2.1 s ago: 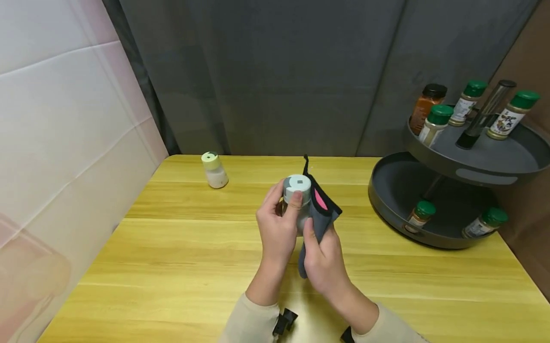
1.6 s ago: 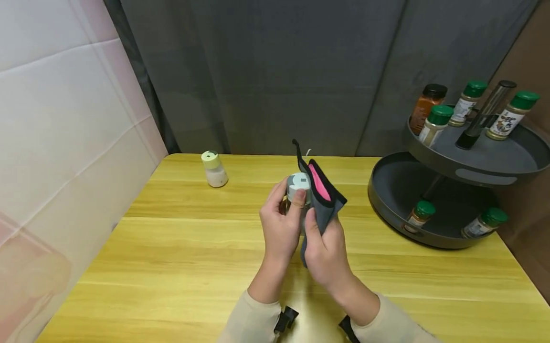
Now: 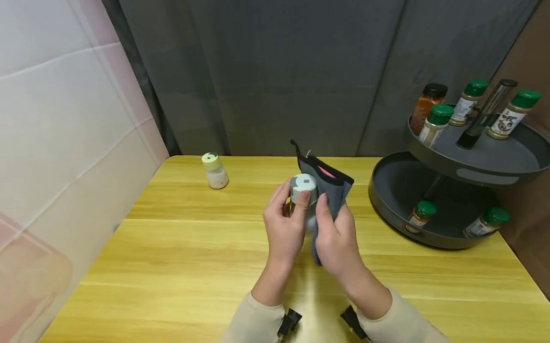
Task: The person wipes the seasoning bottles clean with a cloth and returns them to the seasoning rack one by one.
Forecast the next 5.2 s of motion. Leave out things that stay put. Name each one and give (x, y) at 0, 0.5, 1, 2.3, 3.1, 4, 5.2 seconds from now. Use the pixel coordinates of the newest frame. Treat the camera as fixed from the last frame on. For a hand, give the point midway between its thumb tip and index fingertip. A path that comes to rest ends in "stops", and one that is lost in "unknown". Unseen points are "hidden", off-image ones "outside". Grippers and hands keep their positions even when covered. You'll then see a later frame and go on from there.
glass salt shaker with pale blue cap: (303, 200) (300, 198) (289, 202) (301, 195) (296, 201) (302, 199) (297, 188)
gray cloth with pink lining: (330, 193) (323, 198) (316, 215) (325, 196) (319, 213) (327, 195) (323, 208)
left hand: (293, 183) (290, 182) (271, 177) (297, 182) (283, 178) (292, 181) (289, 179)
right hand: (303, 190) (298, 193) (294, 209) (305, 193) (296, 205) (300, 190) (300, 200)

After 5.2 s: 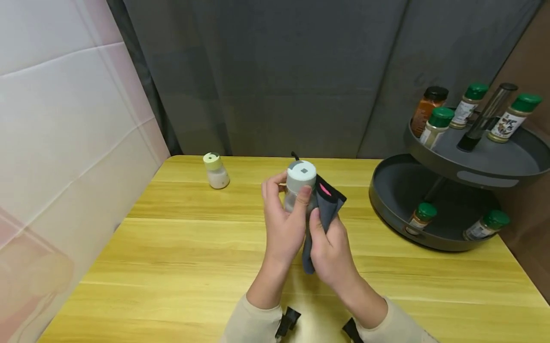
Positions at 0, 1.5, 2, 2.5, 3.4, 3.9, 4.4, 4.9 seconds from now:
glass salt shaker with pale blue cap: (299, 188) (302, 192) (309, 199) (305, 196) (296, 193) (292, 200) (301, 193) (297, 193)
gray cloth with pink lining: (325, 209) (330, 194) (336, 195) (332, 201) (322, 201) (333, 198) (326, 190) (321, 206)
left hand: (291, 179) (293, 184) (298, 188) (294, 187) (286, 183) (274, 177) (299, 183) (291, 179)
right hand: (302, 200) (306, 193) (310, 193) (306, 196) (296, 205) (323, 192) (304, 186) (300, 200)

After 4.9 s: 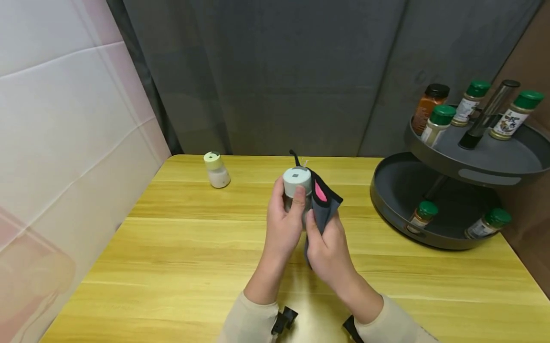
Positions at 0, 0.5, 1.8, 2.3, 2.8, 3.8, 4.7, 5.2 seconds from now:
gray cloth with pink lining: (321, 205) (328, 192) (321, 192) (324, 189) (329, 193) (324, 203) (325, 190) (331, 189)
right hand: (300, 199) (305, 191) (299, 196) (300, 187) (302, 190) (301, 195) (301, 190) (305, 185)

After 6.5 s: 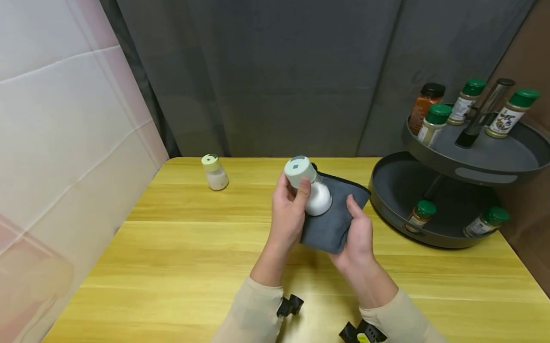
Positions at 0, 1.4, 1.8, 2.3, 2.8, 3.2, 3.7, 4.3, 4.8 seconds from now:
glass salt shaker with pale blue cap: (309, 187) (303, 181) (301, 177) (300, 178) (299, 177) (298, 174) (301, 176) (299, 176) (294, 175)
gray cloth with pink lining: (333, 214) (337, 204) (332, 210) (331, 211) (332, 210) (327, 213) (329, 213) (331, 210) (333, 204)
left hand: (295, 169) (286, 167) (285, 164) (283, 165) (283, 164) (282, 163) (283, 163) (284, 163) (279, 163)
right hand: (327, 190) (338, 182) (335, 182) (332, 183) (331, 183) (328, 182) (328, 181) (331, 181) (334, 177)

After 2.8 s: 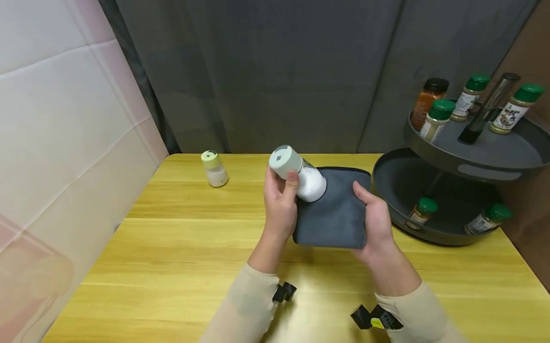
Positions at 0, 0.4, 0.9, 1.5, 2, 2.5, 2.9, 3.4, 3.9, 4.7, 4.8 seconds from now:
left hand: (283, 161) (282, 160) (284, 160) (284, 160) (280, 160) (278, 161) (278, 160) (271, 158) (279, 161) stops
right hand: (332, 180) (329, 179) (328, 179) (331, 178) (334, 174) (333, 174) (329, 174) (326, 173) (328, 173) (319, 174) (320, 176)

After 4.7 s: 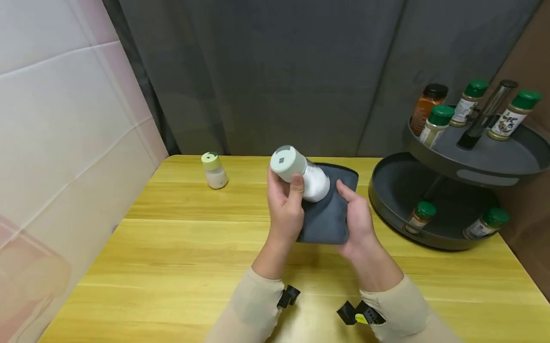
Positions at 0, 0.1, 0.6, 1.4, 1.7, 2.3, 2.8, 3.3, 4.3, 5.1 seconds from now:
gray cloth with pink lining: (328, 206) (324, 211) (325, 203) (336, 193) (327, 204) (331, 198) (332, 198) (335, 198) (333, 191) (332, 187)
right hand: (319, 176) (320, 178) (319, 172) (330, 165) (323, 171) (328, 168) (329, 169) (333, 169) (328, 166) unknown

